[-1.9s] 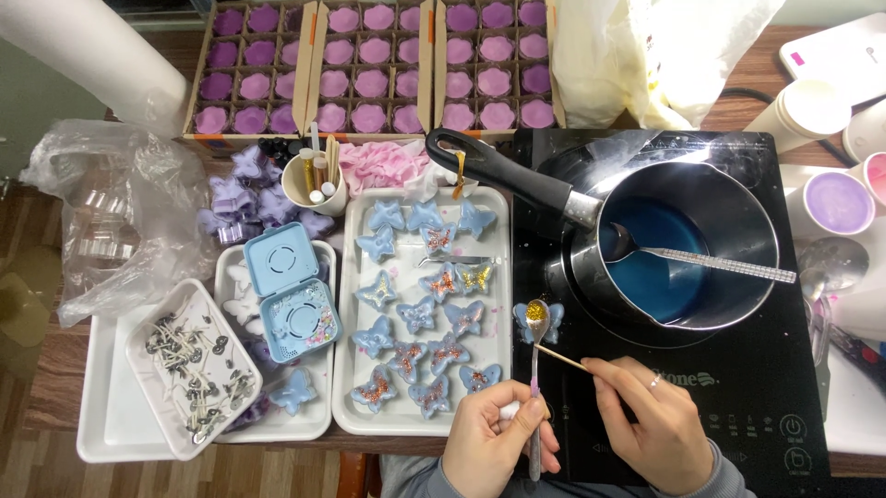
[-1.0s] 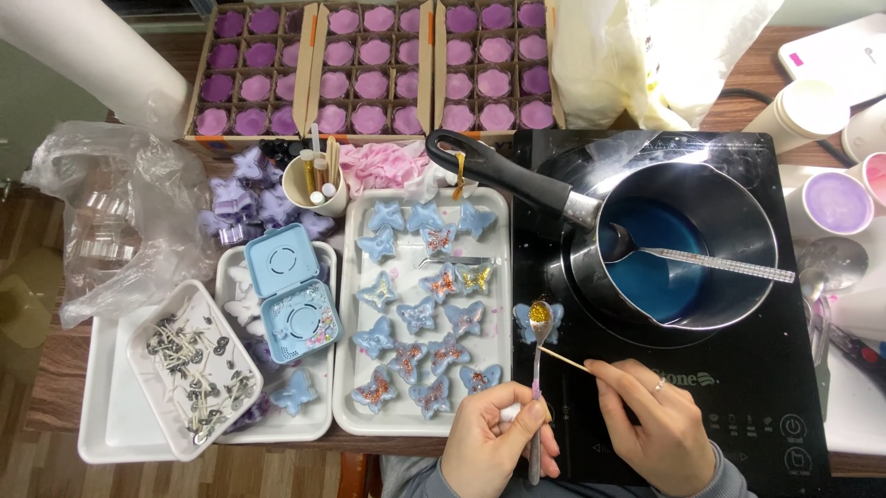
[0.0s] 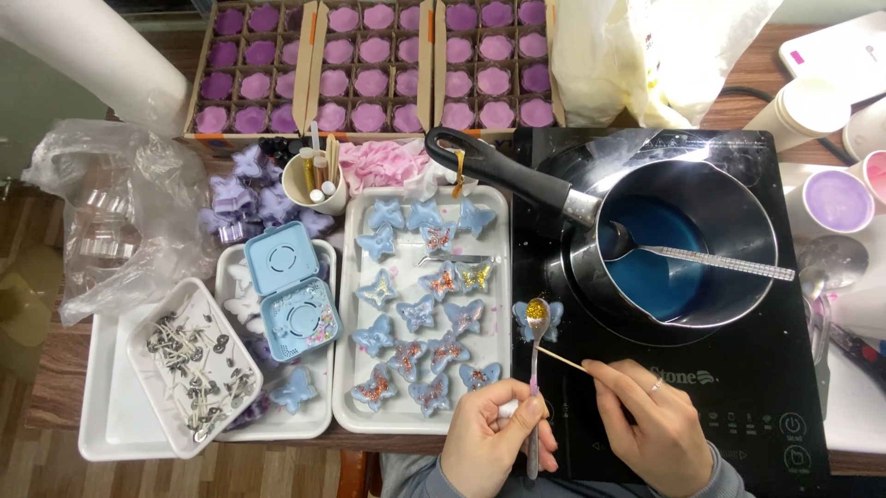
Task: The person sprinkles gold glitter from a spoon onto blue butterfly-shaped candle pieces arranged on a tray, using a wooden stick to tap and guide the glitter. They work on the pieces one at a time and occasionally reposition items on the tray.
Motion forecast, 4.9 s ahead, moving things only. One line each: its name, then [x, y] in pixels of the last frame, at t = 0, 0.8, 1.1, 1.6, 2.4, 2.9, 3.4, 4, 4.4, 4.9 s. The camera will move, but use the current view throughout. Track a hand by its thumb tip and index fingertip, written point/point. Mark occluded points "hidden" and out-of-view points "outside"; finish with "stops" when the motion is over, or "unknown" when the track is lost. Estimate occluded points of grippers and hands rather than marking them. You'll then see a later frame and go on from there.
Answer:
small white-capped vial: [508, 409] [513, 419] [513, 424] [511, 428] [511, 422] [513, 415] [513, 416] stops
left hand: [538, 399]/[546, 415] [543, 408]/[548, 428] [545, 414]/[549, 435] [541, 420]/[547, 436] [542, 412]/[546, 434] [543, 405]/[547, 427] [543, 408]/[548, 430] [545, 414]/[550, 436] stops
right hand: [597, 380]/[591, 361] [607, 387]/[598, 367] [606, 386]/[598, 370] [605, 390]/[595, 371] [605, 387]/[597, 367] [604, 382]/[597, 362] [608, 384]/[599, 364] [608, 387]/[601, 367] [616, 382]/[608, 368] [615, 384]/[608, 365]

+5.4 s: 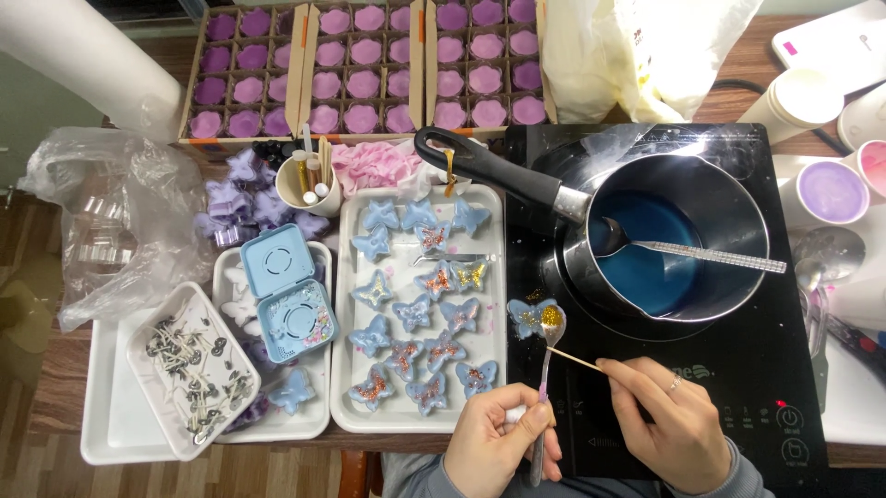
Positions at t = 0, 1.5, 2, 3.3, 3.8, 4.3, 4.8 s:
small metal spoon: [543, 383] [545, 379] [547, 385] [526, 370] [525, 368] [528, 381] [522, 384]
wooden stick: [581, 361] [581, 359] [582, 366] [556, 354] [556, 352] [563, 362] [601, 350]
small white-capped vial: [515, 414] [516, 408] [517, 416] [498, 405] [497, 403] [500, 414] [490, 419]
left hand: [547, 406]/[550, 426] [547, 400]/[550, 420] [545, 407]/[551, 430] [526, 397]/[534, 412] [524, 393]/[533, 408] [530, 405]/[536, 424] [522, 414]/[529, 427]
right hand: [612, 376]/[605, 360] [611, 374]/[604, 358] [613, 382]/[604, 364] [586, 369]/[578, 351] [587, 366]/[578, 350] [595, 378]/[585, 359] [619, 367]/[619, 352]

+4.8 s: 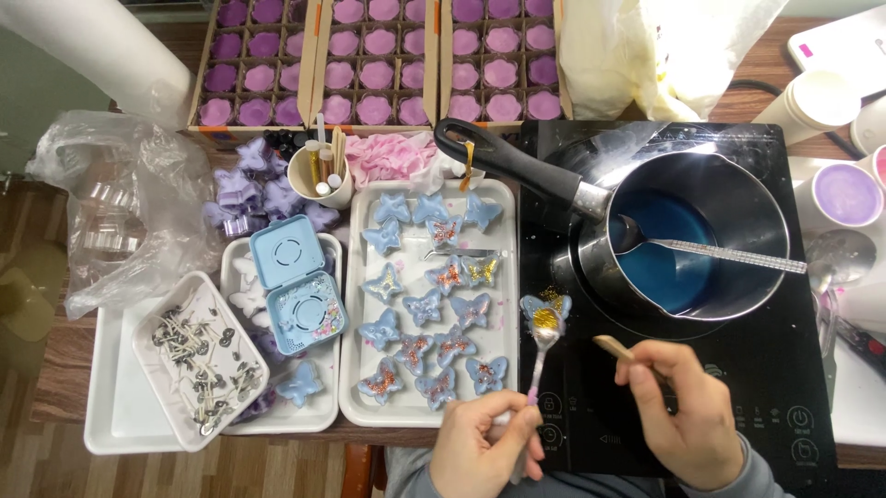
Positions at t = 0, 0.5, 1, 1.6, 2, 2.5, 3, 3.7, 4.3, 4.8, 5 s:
small metal spoon: [534, 383] [507, 373] [481, 380] [398, 347] [390, 335] [387, 339] [383, 349] [467, 368] [531, 377] [568, 387] [568, 388]
wooden stick: [616, 350] [586, 346] [544, 329] [427, 245] [420, 238] [406, 254] [396, 263] [558, 328] [604, 336] [611, 382] [600, 376]
blue butterfly candle: [545, 310] [545, 310] [520, 318] [422, 256] [418, 251] [407, 260] stops
blue butterfly candle: [385, 285] [385, 285] [385, 285] [385, 285] [385, 285] [385, 285] [393, 275] [536, 322] [568, 328] [561, 326] [561, 326]
small white-capped vial: [503, 418] hidden hidden hidden hidden hidden hidden hidden [496, 416] [534, 416] [536, 418]
left hand: [535, 413]/[541, 427] [501, 403]/[510, 420] [479, 414]/[488, 428] [400, 374]/[414, 382] [392, 360]/[405, 369] [389, 362]/[402, 373] [386, 373]/[399, 385] [466, 401]/[474, 419] [533, 408]/[539, 426] [569, 409]/[573, 430] [569, 413]/[573, 432]
right hand: [634, 368]/[635, 353] [569, 357]/[582, 278] [525, 343]/[536, 296] [429, 273]/[431, 236] [424, 266]/[426, 229] [415, 276]/[402, 243] [409, 282]/[395, 247] [538, 346]/[560, 295] [583, 367]/[599, 312] [624, 395]/[617, 364] [617, 394]/[615, 368]

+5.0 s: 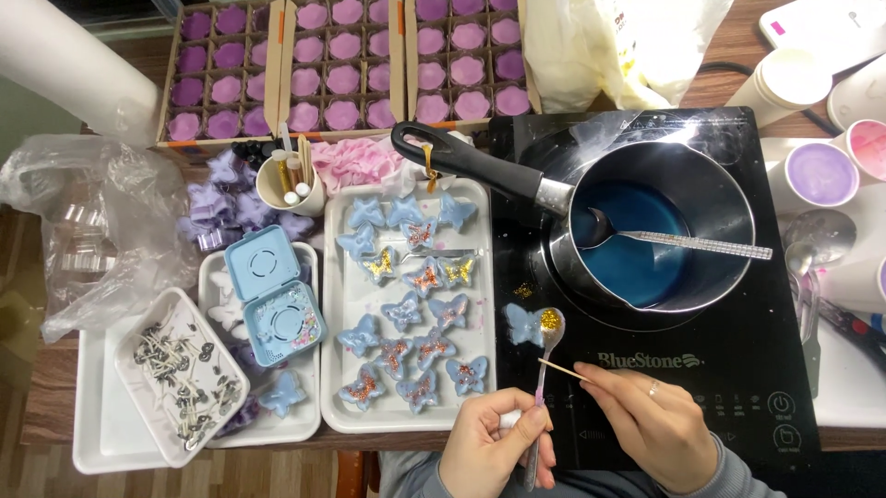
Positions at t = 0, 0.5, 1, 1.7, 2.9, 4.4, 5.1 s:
small metal spoon: [540, 386] [541, 394] [543, 399] [544, 404] [548, 382] [520, 377] [521, 389]
wooden stick: [570, 372] [573, 370] [578, 375] [578, 381] [582, 357] [554, 355] [555, 365]
small white-capped vial: [509, 418] [510, 426] [511, 431] [511, 438] [516, 412] [489, 410] [489, 423]
left hand: [541, 411]/[546, 430] [541, 420]/[546, 439] [543, 424]/[548, 443] [542, 432]/[549, 448] [546, 404]/[553, 420] [518, 401]/[527, 417] [521, 415]/[527, 435]
right hand: [589, 390]/[585, 364] [599, 384]/[590, 366] [602, 388]/[594, 365] [605, 395]/[596, 372] [606, 381]/[601, 352] [576, 372]/[571, 347] [582, 383]/[575, 356]

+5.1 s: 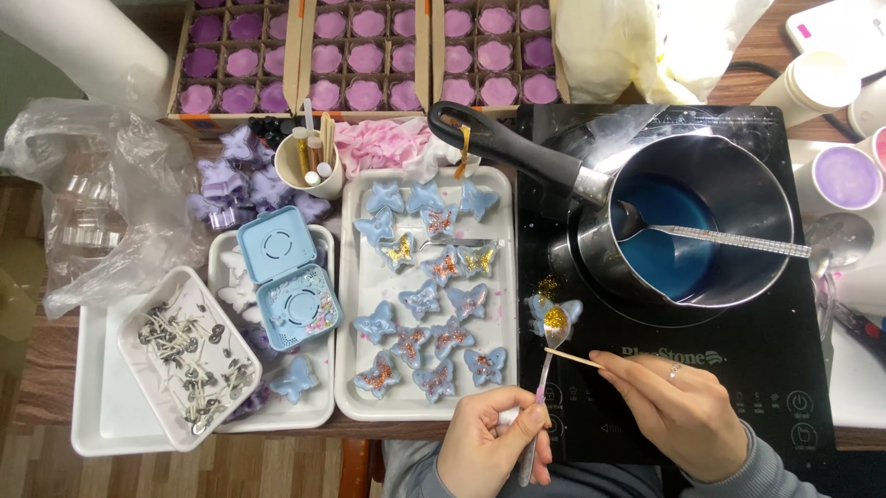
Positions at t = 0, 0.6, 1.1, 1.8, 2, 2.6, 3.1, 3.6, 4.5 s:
small metal spoon: [541, 383] [543, 395] [549, 396] [557, 399] [557, 399] [563, 379] [527, 385] [487, 376] [373, 356]
wooden stick: [579, 360] [580, 373] [591, 371] [601, 371] [602, 371] [610, 359] [631, 338] [579, 327] [410, 264]
blue butterfly candle: [552, 314] [552, 314] [552, 314] [552, 314] [552, 314] [552, 314] [552, 314] [551, 315] [403, 278]
small white-capped vial: [508, 416] [508, 432] [514, 429] [521, 428] [522, 427] [528, 407] [491, 421] hidden hidden
left hand: [542, 409]/[546, 429] [542, 423]/[548, 440] [549, 423]/[553, 440] [555, 423]/[559, 443] [555, 421]/[560, 443] [562, 401]/[568, 418] [524, 415]/[531, 428] [486, 406]/[496, 419] [380, 385]/[394, 383]
right hand: [606, 378]/[600, 351] [609, 392]/[602, 364] [619, 391]/[613, 364] [630, 393]/[624, 365] [631, 393]/[627, 365] [640, 383]/[634, 355] [640, 356]/[630, 336] [565, 348]/[577, 297] [407, 299]/[409, 253]

